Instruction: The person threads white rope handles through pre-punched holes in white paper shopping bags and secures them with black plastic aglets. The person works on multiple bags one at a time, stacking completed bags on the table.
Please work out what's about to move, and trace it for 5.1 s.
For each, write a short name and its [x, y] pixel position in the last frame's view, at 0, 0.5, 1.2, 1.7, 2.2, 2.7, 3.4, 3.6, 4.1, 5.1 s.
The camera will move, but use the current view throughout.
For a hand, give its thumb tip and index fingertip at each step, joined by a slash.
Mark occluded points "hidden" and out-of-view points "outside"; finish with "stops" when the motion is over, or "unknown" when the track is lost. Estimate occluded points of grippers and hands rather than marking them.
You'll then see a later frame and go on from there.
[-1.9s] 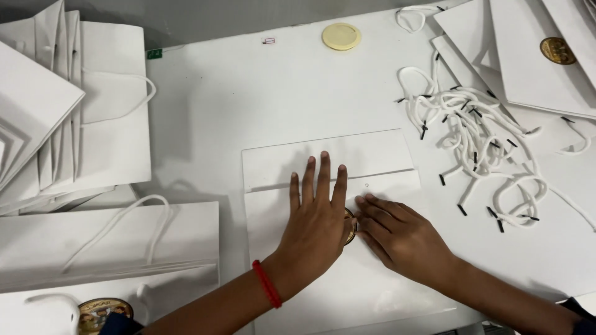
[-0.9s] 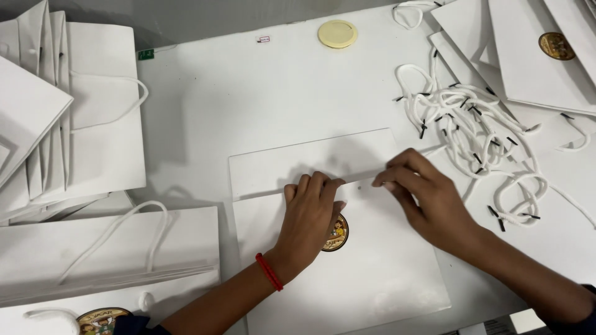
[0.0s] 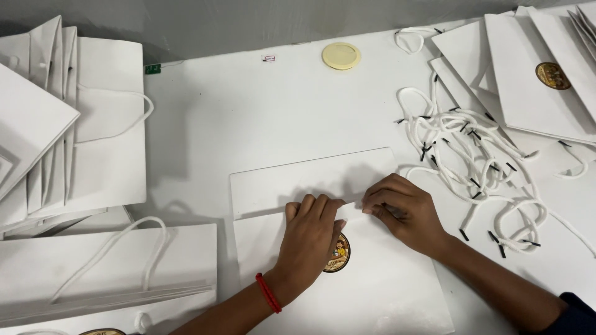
white rope handle with black tips: [414, 172] [411, 171] [415, 173] [424, 173] [426, 197] [406, 243] [385, 242] [353, 236] [371, 236] [331, 254]
left hand: [344, 222]/[339, 204] [341, 221]/[340, 205] [332, 233]/[344, 221] [332, 231]/[345, 212] [337, 221]/[344, 205] [373, 253]/[371, 249] [293, 244]/[287, 209] [296, 242]/[285, 212] [290, 248]/[289, 226] [296, 244]/[288, 230]
right hand: [368, 209]/[366, 206] [367, 215]/[364, 213] [367, 217]/[363, 210] [373, 213]/[377, 204] [366, 232]/[373, 228] [427, 236]/[433, 221] [382, 248]/[364, 233] [325, 255]/[321, 245] [304, 247]/[304, 246] [297, 239]/[295, 232]

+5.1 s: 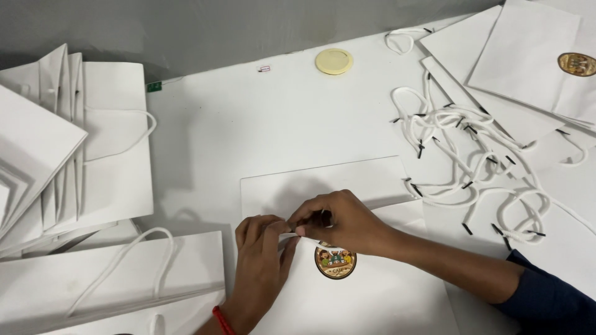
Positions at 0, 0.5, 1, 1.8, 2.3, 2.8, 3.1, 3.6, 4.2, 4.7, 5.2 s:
white paper bag with round logo: [340, 251] [341, 258] [338, 254] [329, 252] [332, 244] [359, 189] [343, 217] [336, 224] [329, 240] [338, 239] [339, 232]
white rope handle with black tips: [326, 244] [317, 248] [344, 250] [335, 256] [335, 248] [352, 172] [336, 205] [329, 212] [324, 216] [333, 209] [329, 194]
white rope handle with black tips: hidden hidden hidden hidden hidden hidden [482, 212] [482, 212] [470, 207] [454, 220] [451, 226]
left hand: [296, 240]/[288, 225] [296, 243]/[286, 227] [291, 242]/[286, 229] [287, 246]/[283, 235] [285, 238]/[279, 221] [337, 292]/[343, 270] [340, 282]/[344, 255] [327, 263]/[331, 247] [328, 272]/[332, 257] [331, 262]/[333, 246] [333, 265]/[340, 245]
right hand: [296, 234]/[295, 228] [308, 222]/[311, 218] [303, 283]/[310, 278] [312, 245]/[321, 223] [319, 226]/[310, 210] [385, 221]/[370, 186] [385, 275]/[355, 229] [393, 294]/[351, 246] [436, 266]/[431, 244] [412, 265]/[400, 257] [370, 250]/[362, 234]

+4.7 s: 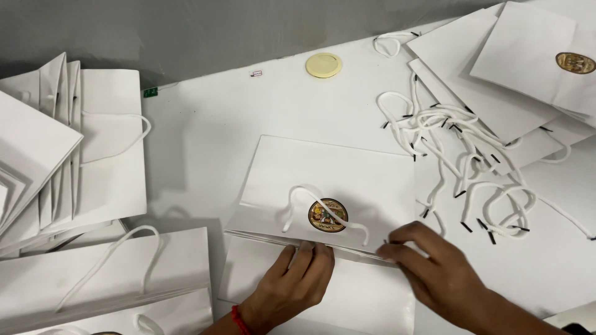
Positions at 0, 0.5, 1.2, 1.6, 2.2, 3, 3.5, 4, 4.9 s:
white paper bag with round logo: [326, 234] [326, 228] [320, 219] [319, 221] [319, 230] [320, 230] [321, 230] [316, 220] [319, 222]
white rope handle with black tips: [321, 205] [316, 190] [309, 187] [306, 187] [288, 187] [286, 184] [289, 185] [290, 180] [303, 195]
white rope handle with black tips: [438, 214] [435, 220] [430, 217] [429, 217] [402, 205] [399, 192] [392, 204] [400, 210] [364, 272]
left hand: [319, 258]/[321, 242] [320, 260]/[327, 240] [306, 265]/[310, 245] [302, 258]/[313, 232] [313, 225]/[320, 216] [329, 228]/[335, 219] [323, 226]/[330, 216] [318, 223]/[325, 213] [310, 293]/[316, 266]
right hand: [398, 260]/[386, 251] [358, 245]/[350, 229] [356, 227]/[349, 218] [357, 230]/[349, 219] [395, 230]/[395, 217] [362, 222]/[354, 209] [369, 228]/[380, 221] [385, 254]/[379, 235] [425, 254]/[409, 241]

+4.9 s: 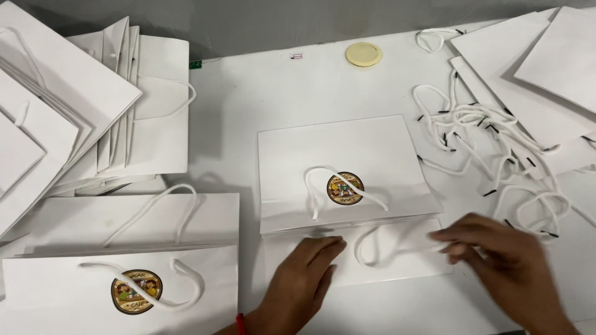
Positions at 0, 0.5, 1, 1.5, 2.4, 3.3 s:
white paper bag with round logo: [349, 203] [350, 206] [356, 214] [356, 213] [358, 214] [360, 203]
white rope handle with black tips: [337, 176] [339, 170] [326, 169] [327, 167] [330, 170] [344, 175]
white rope handle with black tips: [386, 259] [362, 239] [370, 223] [342, 255] [337, 260] [337, 258]
left hand: [333, 269]/[342, 244] [304, 240]/[310, 222] [313, 214]/[316, 205] [312, 219]/[320, 214] [328, 226]/[319, 222] [319, 232]/[317, 226]
right hand: [452, 249]/[437, 234] [347, 270]/[345, 255] [334, 227]/[327, 219] [323, 214]/[330, 208] [329, 220]/[326, 215] [342, 271]/[332, 249]

